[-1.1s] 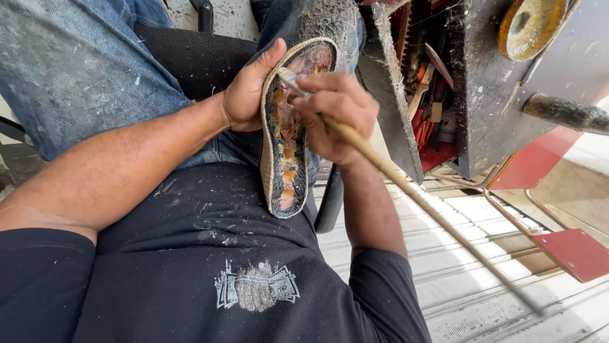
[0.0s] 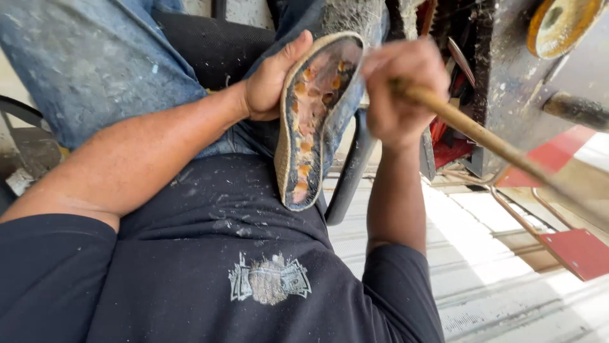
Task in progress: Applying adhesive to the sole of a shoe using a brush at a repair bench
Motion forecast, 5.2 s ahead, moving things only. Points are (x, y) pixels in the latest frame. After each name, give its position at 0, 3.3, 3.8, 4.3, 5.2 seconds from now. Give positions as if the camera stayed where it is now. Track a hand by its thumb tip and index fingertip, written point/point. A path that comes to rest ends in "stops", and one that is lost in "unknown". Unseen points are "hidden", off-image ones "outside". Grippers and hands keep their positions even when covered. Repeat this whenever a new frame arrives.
long wooden-handled glue brush: (495, 145) (475, 133) (452, 150) (499, 88) outside
left hand: (308, 33)/(356, 69) (314, 48)/outside unknown
right hand: (360, 77)/(360, 94) (337, 82)/(347, 87) (345, 104)/(361, 107) (368, 14)/(385, 21) outside

